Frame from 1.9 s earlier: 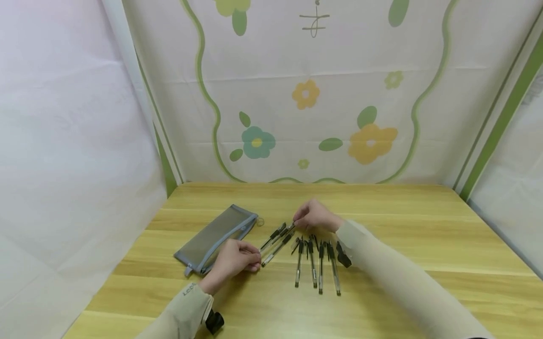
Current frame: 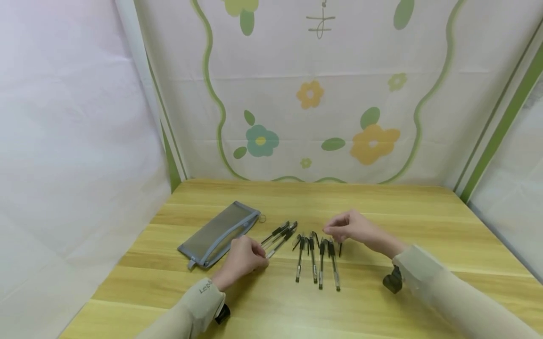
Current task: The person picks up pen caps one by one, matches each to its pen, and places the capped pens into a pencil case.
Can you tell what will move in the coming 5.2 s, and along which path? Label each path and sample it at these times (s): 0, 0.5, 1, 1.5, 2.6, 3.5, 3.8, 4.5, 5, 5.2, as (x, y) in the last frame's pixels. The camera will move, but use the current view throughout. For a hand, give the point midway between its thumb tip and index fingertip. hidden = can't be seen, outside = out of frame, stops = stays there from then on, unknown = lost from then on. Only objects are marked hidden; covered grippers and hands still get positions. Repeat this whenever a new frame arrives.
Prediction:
clear pen with black grip: (279, 245) (279, 244) (279, 240) (268, 222) (272, 213) stops
clear pen cap with black clip: (296, 242) (296, 242) (296, 242) (296, 242) (296, 244) (294, 234) (299, 222) (317, 216) (337, 219) (350, 225)
left hand: (266, 263) (264, 261) (263, 251) (250, 234) (247, 238) stops
right hand: (326, 233) (329, 236) (328, 236) (321, 235) (295, 239) (298, 234) (301, 225) (321, 216) (345, 219) (358, 224)

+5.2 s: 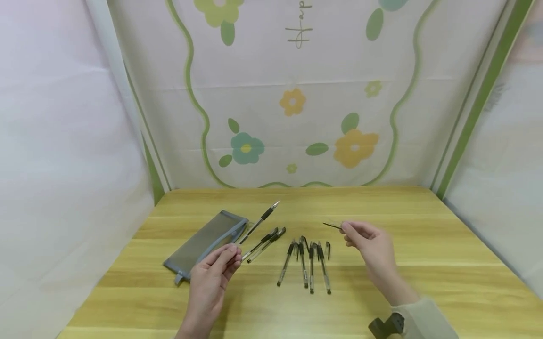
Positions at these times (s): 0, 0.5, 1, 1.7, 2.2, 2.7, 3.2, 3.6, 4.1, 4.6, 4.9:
clear pen with black grip: (258, 223) (271, 240) (282, 251) (291, 254) (286, 257) (295, 261) (293, 262) (294, 262) (296, 263) (293, 260) (294, 257)
clear pen cap with black clip: (336, 227) (336, 234) (330, 240) (319, 247) (313, 257) (322, 257) (320, 259) (320, 260) (321, 261) (318, 258) (319, 256)
left hand: (236, 248) (247, 255) (257, 262) (261, 264) (262, 263) (270, 269) (268, 267) (269, 267) (272, 269) (271, 265) (269, 261)
right hand: (344, 226) (344, 233) (339, 236) (328, 245) (322, 257) (332, 257) (328, 261) (328, 262) (328, 263) (326, 260) (327, 257)

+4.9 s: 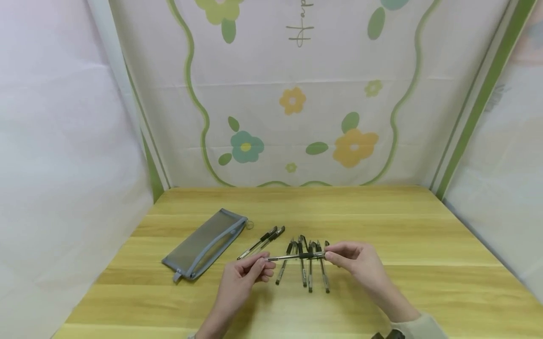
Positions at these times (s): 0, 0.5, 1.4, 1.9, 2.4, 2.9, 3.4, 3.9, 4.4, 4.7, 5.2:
clear pen with black grip: (293, 256) (290, 252) (276, 244) stops
clear pen cap with black clip: (318, 255) (314, 246) (290, 230) stops
left hand: (268, 260) (266, 261) (260, 263) (258, 261) (261, 257) (276, 263) (280, 277) (277, 279) (277, 279) (275, 279) (273, 276)
right hand: (326, 256) (322, 245) (295, 226) (294, 229) (298, 221) (309, 228) (314, 234) stops

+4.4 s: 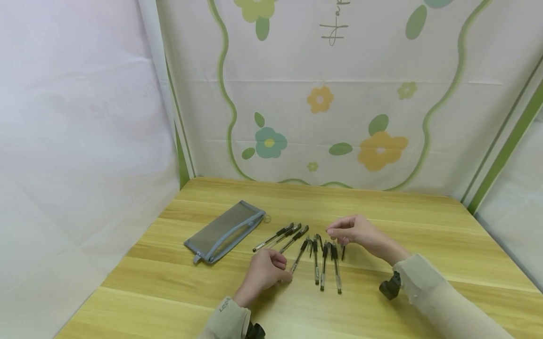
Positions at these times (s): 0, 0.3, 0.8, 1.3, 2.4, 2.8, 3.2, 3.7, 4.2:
clear pen with black grip: (300, 255) (298, 253) (295, 252) (290, 248) (283, 222) stops
clear pen cap with black clip: (311, 248) (311, 248) (311, 248) (311, 248) (311, 248) (311, 249) (307, 248) (303, 248) (305, 235)
left hand: (289, 274) (287, 274) (285, 270) (279, 261) (271, 241) stops
right hand: (330, 235) (331, 236) (332, 236) (332, 237) (314, 240) (309, 242) (307, 244) (305, 247) (309, 236)

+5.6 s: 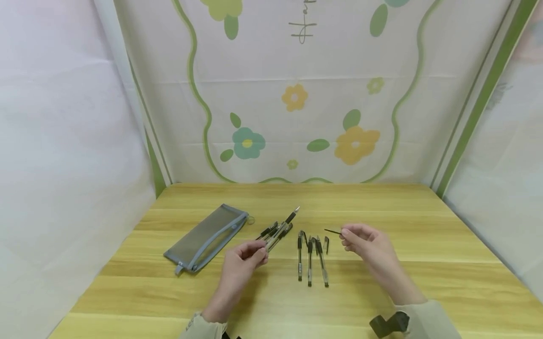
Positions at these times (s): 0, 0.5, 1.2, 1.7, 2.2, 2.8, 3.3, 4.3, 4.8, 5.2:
clear pen with black grip: (282, 227) (292, 236) (299, 245) stops
clear pen cap with black clip: (337, 233) (336, 235) (338, 233) (335, 235) (327, 240) (325, 243) stops
left hand: (266, 250) (273, 255) (278, 260) (279, 261) (275, 254) (272, 249) stops
right hand: (342, 233) (342, 235) (345, 231) (343, 233) (335, 240) (334, 243) stops

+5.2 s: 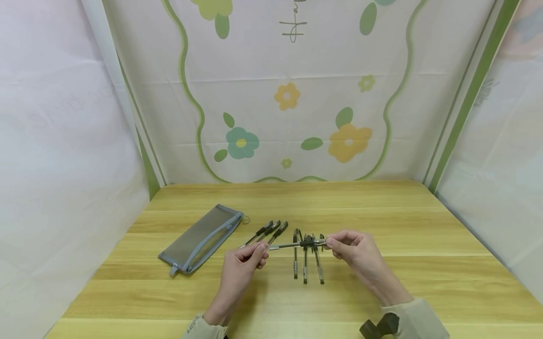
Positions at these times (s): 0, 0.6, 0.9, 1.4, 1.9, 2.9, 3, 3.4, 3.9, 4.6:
clear pen with black grip: (293, 245) (293, 245) (293, 245) (294, 245) (296, 240) (279, 242) stops
clear pen cap with black clip: (319, 242) (320, 243) (320, 243) (320, 243) (321, 231) (291, 225) stops
left hand: (267, 249) (268, 249) (267, 248) (268, 248) (273, 250) (269, 264) (269, 264) (268, 265) (267, 263) (265, 260)
right hand: (329, 244) (330, 244) (329, 245) (329, 244) (328, 229) (296, 220) (295, 221) stops

